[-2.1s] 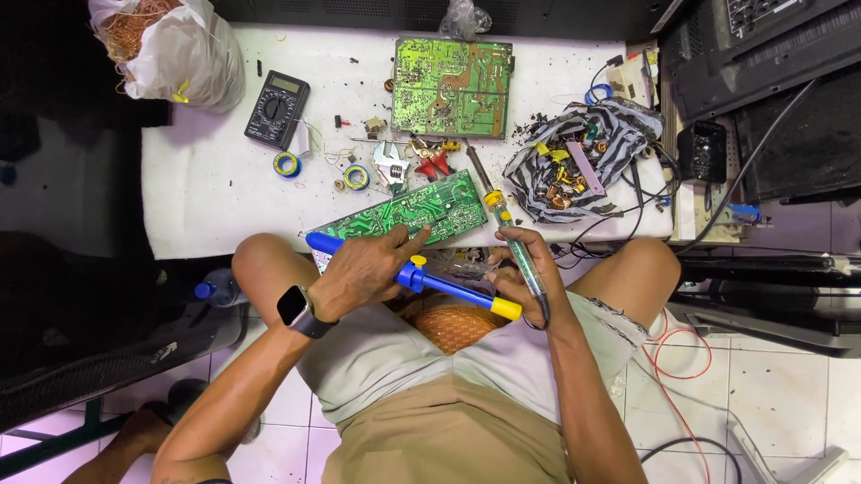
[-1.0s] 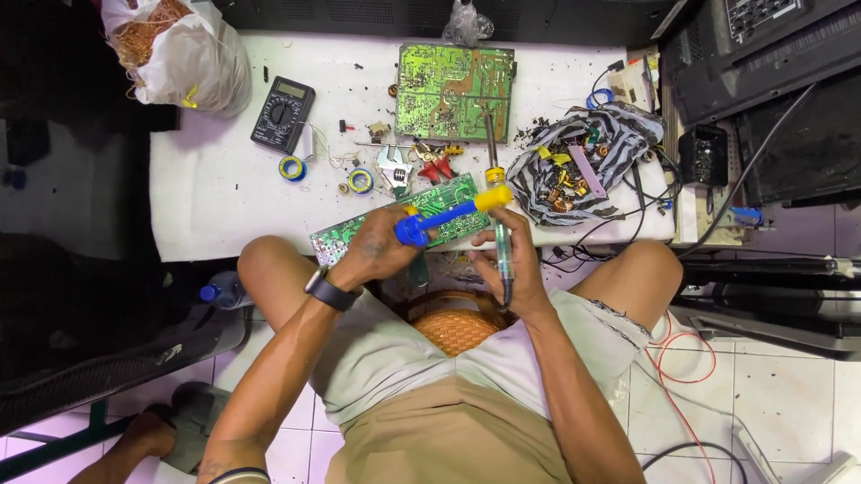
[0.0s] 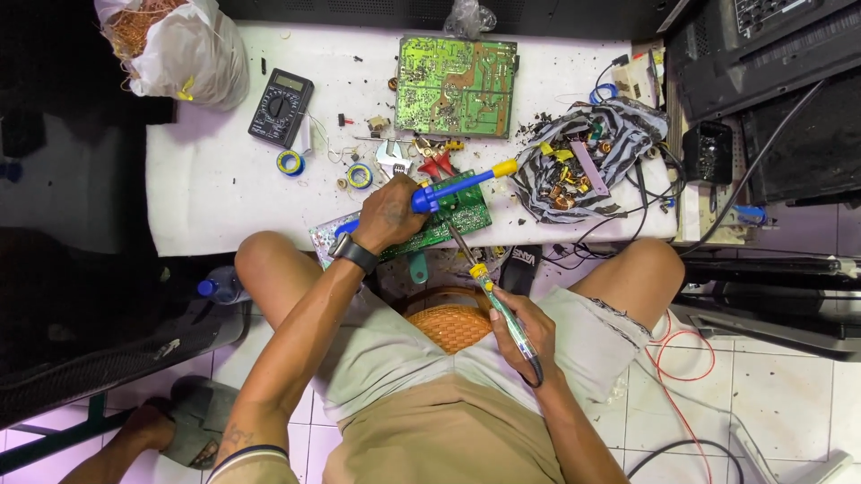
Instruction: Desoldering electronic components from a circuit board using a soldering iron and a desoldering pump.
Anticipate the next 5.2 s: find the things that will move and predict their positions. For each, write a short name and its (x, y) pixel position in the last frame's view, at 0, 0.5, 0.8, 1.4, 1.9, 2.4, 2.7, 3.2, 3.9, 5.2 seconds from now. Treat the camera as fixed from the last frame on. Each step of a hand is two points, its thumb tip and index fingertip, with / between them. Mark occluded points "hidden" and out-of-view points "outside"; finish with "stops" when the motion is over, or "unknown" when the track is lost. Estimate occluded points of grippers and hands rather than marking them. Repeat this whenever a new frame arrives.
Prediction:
blue desoldering pump with yellow cap: (425, 200) (441, 189) (438, 188) (440, 194) stops
left hand: (424, 217)/(419, 204) (440, 208)/(437, 193) (438, 205)/(434, 192) (437, 210)/(435, 204) stops

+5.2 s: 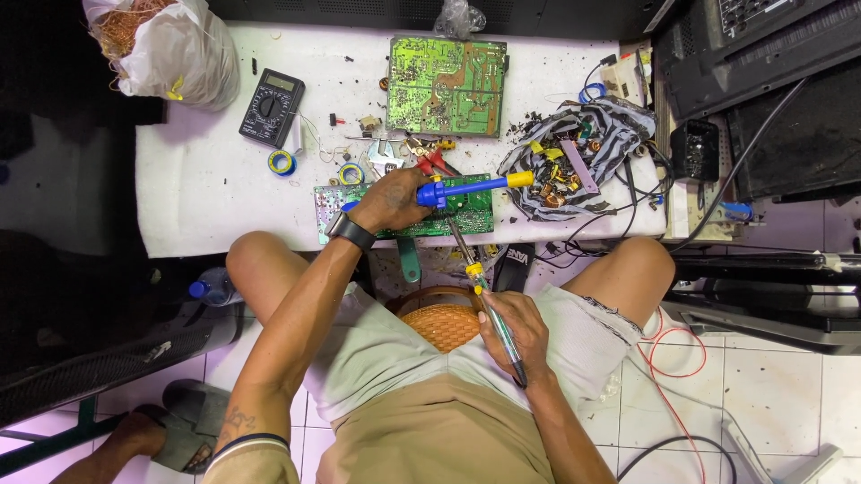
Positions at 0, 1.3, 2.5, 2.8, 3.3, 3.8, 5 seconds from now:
left hand: (425, 215)/(430, 203) (425, 217)/(429, 202) (427, 211)/(430, 197) (418, 203)/(419, 189) (421, 203)/(419, 189) (429, 216)/(430, 201) (430, 215)/(429, 201)

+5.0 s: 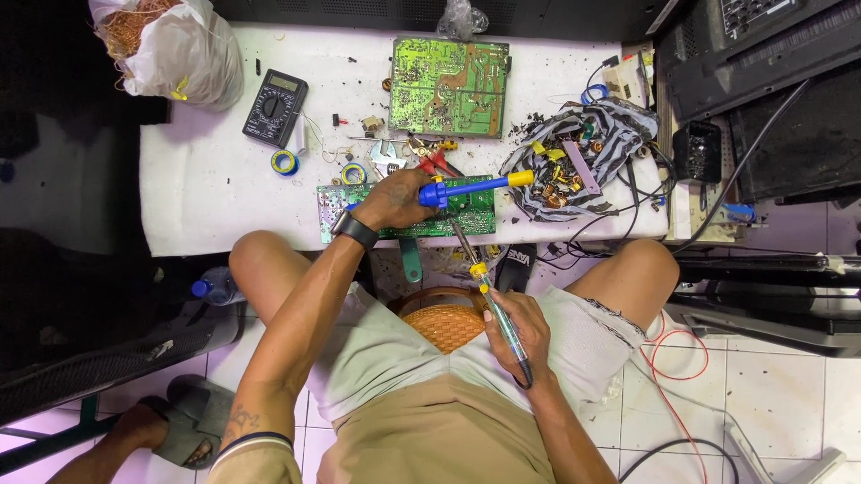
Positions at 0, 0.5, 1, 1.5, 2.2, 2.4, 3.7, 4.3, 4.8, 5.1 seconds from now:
blue desoldering pump with yellow cap: (433, 195) (385, 145) (415, 273) (446, 329) (439, 290) (393, 226) (393, 154) (419, 157) (449, 208) (400, 206)
soldering iron with clear and yellow handle: (486, 289) (485, 288) (569, 272) (539, 269) (577, 249) (516, 274) (489, 285) (489, 284) (499, 288) (517, 281)
left hand: (432, 215)/(432, 201) (392, 162)/(386, 155) (416, 289)/(416, 256) (463, 350)/(445, 310) (456, 316)/(439, 271) (407, 237)/(403, 211) (394, 168)/(393, 132) (428, 172)/(422, 133) (474, 231)/(450, 185) (434, 221)/(402, 175)
right hand: (488, 315)/(490, 292) (487, 313)/(489, 290) (572, 308)/(585, 282) (562, 305)/(554, 276) (584, 284)/(588, 259) (525, 299)/(529, 279) (495, 309)/(497, 290) (492, 309)/(494, 291) (504, 312)/(507, 294) (522, 311)/(529, 289)

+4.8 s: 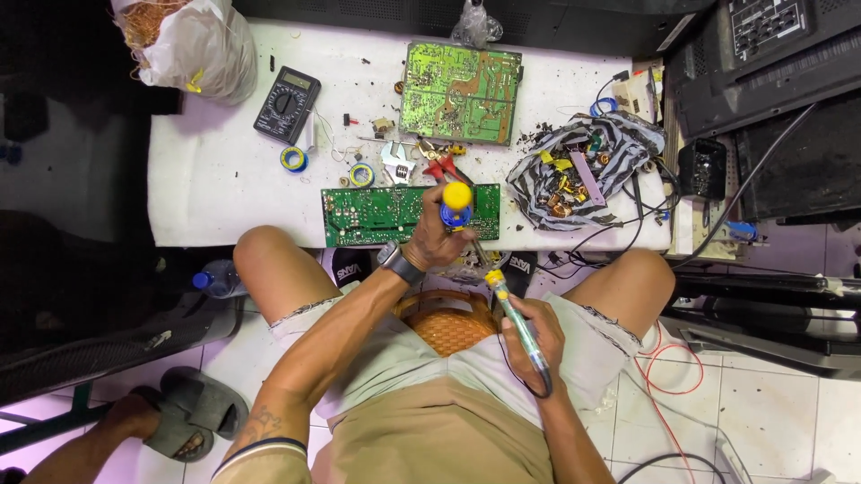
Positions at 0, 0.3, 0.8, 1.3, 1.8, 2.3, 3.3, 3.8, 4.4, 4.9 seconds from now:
blue desoldering pump with yellow cap: (456, 212) (408, 208) (393, 222) (326, 184) (351, 223) (379, 214) (440, 335) (458, 356) (483, 322) (359, 176)
soldering iron with clear and yellow handle: (502, 294) (520, 288) (553, 269) (459, 235) (532, 197) (559, 207) (531, 304) (542, 309) (607, 263) (481, 278)
long green circuit board: (410, 215) (410, 215) (411, 213) (359, 167) (380, 212) (394, 203) stops
adjustable wrench with green handle: (400, 169) (400, 169) (400, 169) (399, 226) (396, 178) (385, 164) stops
left hand: (480, 236)/(458, 190) (442, 224)/(412, 177) (406, 260)/(407, 181) (348, 216)/(332, 137) (360, 250)/(371, 177) (391, 245)/(387, 176) (459, 349)/(445, 313) (508, 351)/(505, 356) (495, 329)/(488, 320) (370, 187)/(357, 148)
right hand: (506, 318)/(510, 300) (523, 318)/(531, 297) (518, 308)/(536, 284) (403, 290)/(437, 251) (474, 221)/(506, 204) (502, 236)/(532, 220) (549, 362)/(535, 345) (546, 374)/(547, 354) (627, 317)/(618, 270) (488, 306)/(487, 278)

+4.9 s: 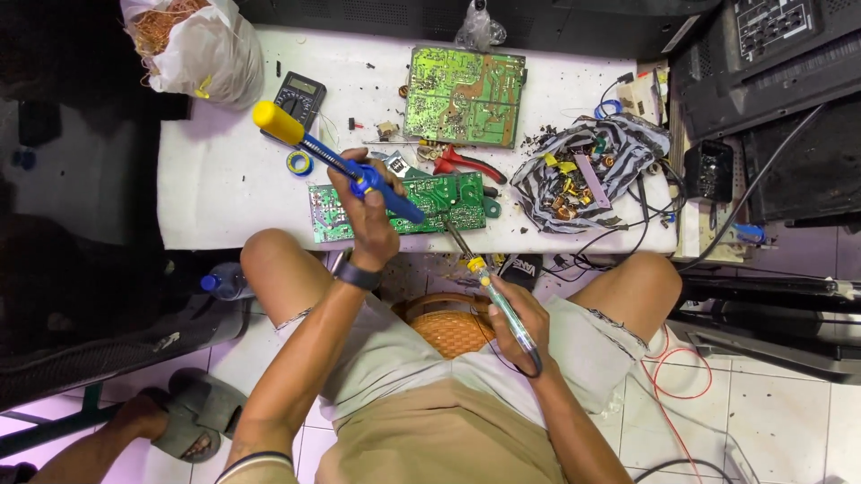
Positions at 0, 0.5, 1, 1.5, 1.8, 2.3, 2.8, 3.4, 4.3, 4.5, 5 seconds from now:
blue desoldering pump with yellow cap: (365, 180) (381, 176) (381, 183) (384, 182) (406, 178) (415, 179) (396, 202) (362, 157) (416, 182) (430, 185) (433, 185)
soldering iron with clear and yellow handle: (486, 281) (483, 277) (479, 276) (477, 276) (477, 276) (478, 276) (498, 296) (496, 303) (494, 296) (489, 285) (483, 277)
left hand: (375, 191)/(362, 152) (397, 189)/(381, 151) (398, 198)/(383, 159) (398, 196)/(383, 159) (421, 193)/(411, 155) (428, 195)/(419, 155) (418, 216)/(406, 180) (377, 168)/(362, 159) (423, 202)/(421, 178) (434, 205)/(433, 180) (437, 209)/(436, 181)
right hand: (493, 309)/(492, 280) (490, 301)/(488, 273) (489, 302)/(488, 272) (483, 303)/(483, 273) (482, 302)/(481, 274) (482, 304)/(482, 275) (506, 326)/(505, 295) (502, 333)/(507, 301) (500, 323)/(501, 292) (493, 310)/(495, 280) (488, 303)/(489, 272)

